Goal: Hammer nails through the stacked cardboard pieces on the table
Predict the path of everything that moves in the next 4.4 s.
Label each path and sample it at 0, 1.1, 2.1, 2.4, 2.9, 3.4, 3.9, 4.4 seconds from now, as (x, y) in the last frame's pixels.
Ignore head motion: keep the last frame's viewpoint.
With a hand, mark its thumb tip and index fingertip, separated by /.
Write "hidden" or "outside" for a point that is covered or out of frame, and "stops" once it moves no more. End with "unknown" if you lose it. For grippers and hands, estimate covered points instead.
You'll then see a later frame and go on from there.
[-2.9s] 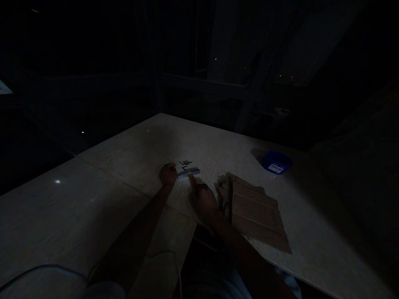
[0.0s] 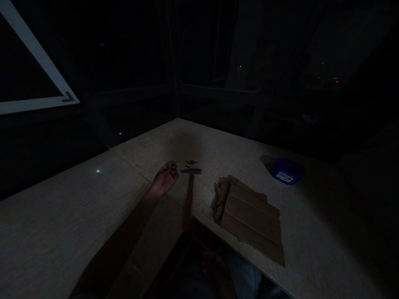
wooden-handled hammer: (190, 188) (194, 181) (258, 201) (253, 202) (265, 205) (295, 222) (308, 235) (295, 244)
large perforated cardboard piece: (251, 218) (251, 218) (251, 218) (251, 218) (251, 218) (250, 212) (255, 213) (241, 224)
left hand: (172, 163)/(174, 163) (177, 172)/(177, 170) (237, 187)/(237, 188) (244, 188)/(245, 189) (250, 192)/(254, 192) (250, 192)/(253, 191) (249, 180)/(249, 177) (248, 183)/(249, 181)
right hand: (209, 257)/(203, 255) (192, 189)/(193, 186) (251, 203)/(248, 203) (247, 208)/(244, 205) (256, 207)/(256, 209) (280, 221)/(284, 218) (287, 229)/(296, 241) (276, 239)/(284, 250)

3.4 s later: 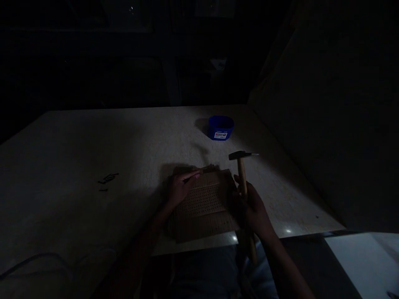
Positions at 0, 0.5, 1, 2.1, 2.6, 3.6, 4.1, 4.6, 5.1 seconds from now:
wooden-handled hammer: (243, 183) (256, 189) (251, 205) (252, 194) (251, 193) (252, 189) (246, 190) stops
large perforated cardboard piece: (206, 202) (210, 203) (203, 221) (201, 221) (208, 217) (212, 211) stops
left hand: (198, 175)/(201, 172) (190, 168)/(189, 163) (189, 175)/(190, 169) (163, 195)/(160, 192) (182, 201)/(178, 199) (186, 200)/(181, 199) (197, 185)/(200, 181) (206, 180)/(210, 179) (207, 182)/(212, 179)
right hand: (233, 192)/(234, 184) (241, 196)/(249, 199) (236, 213)/(244, 215) (242, 197)/(238, 191) (242, 196)/(236, 189) (242, 196)/(243, 196) (236, 195)/(237, 194) stops

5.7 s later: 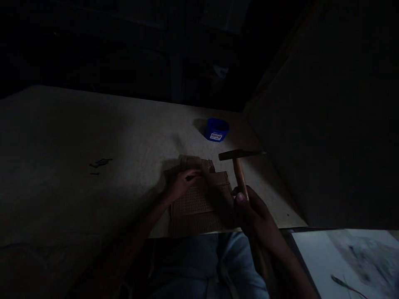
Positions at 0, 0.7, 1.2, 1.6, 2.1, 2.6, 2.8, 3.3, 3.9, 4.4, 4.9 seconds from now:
wooden-handled hammer: (242, 185) (222, 189) (215, 189) (215, 190) (227, 182) (219, 183) (218, 185) (219, 186) (233, 188) (260, 200) (259, 203)
left hand: (198, 177)/(201, 172) (198, 178)/(200, 168) (198, 179)/(201, 170) (198, 178)/(201, 173) (198, 177)/(200, 171) (199, 177)/(201, 176) (199, 176)/(201, 177) (199, 178)/(202, 172) (130, 181)/(131, 173) (92, 177)/(98, 175) (120, 170)/(122, 169)
right hand: (237, 192)/(231, 198) (222, 198)/(218, 207) (218, 196)/(215, 204) (217, 196)/(214, 204) (226, 189)/(220, 195) (219, 187)/(214, 196) (217, 188)/(213, 196) (219, 189)/(215, 198) (233, 193)/(224, 198) (257, 204)/(249, 208) (259, 209)/(249, 213)

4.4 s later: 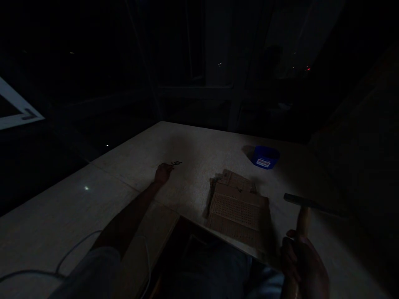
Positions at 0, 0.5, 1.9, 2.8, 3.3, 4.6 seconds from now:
wooden-handled hammer: (302, 231) (301, 234) (267, 211) (264, 202) (258, 197) (252, 199)
left hand: (172, 169)/(174, 168) (186, 167)/(187, 167) (236, 189)/(240, 191) (236, 191)/(240, 192) (235, 191)/(239, 192) (235, 191)/(237, 195)
right hand: (296, 233)/(287, 237) (297, 238)/(285, 241) (265, 211)/(259, 222) (260, 207)/(257, 217) (254, 203)/(249, 212) (250, 202)/(245, 209)

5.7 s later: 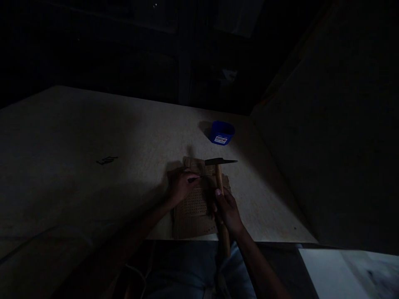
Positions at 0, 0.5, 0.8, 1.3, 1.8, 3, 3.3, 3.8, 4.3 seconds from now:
wooden-handled hammer: (220, 185) (229, 185) (228, 187) (229, 187) (229, 187) (243, 189) (239, 189) (238, 191) (235, 191)
right hand: (217, 189)/(216, 200) (228, 188)/(224, 198) (226, 190)/(222, 197) (226, 189)/(223, 198) (224, 189)/(223, 195) (239, 194)/(240, 199) (235, 195)/(236, 200) (233, 197)/(234, 201) (231, 195)/(232, 200)

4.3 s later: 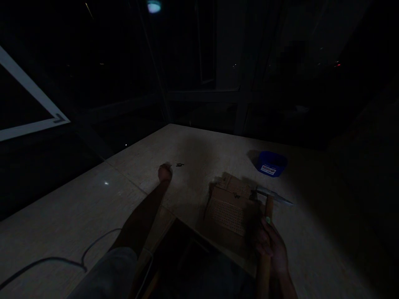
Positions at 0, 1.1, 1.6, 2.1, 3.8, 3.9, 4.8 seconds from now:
wooden-handled hammer: (267, 219) (270, 218) (269, 217) (268, 215) (243, 207) (243, 207) (261, 217)
left hand: (172, 166)/(169, 165) (234, 191)/(237, 193) (231, 193)/(239, 195) (232, 195)/(236, 192) (232, 197)/(234, 189) (231, 197)/(234, 190) (235, 204)/(239, 184)
right hand: (261, 219)/(263, 228) (261, 216)/(263, 219) (261, 216)/(263, 218) (259, 215)/(262, 218) (241, 214)/(240, 220) (241, 214)/(242, 224) (257, 218)/(248, 234)

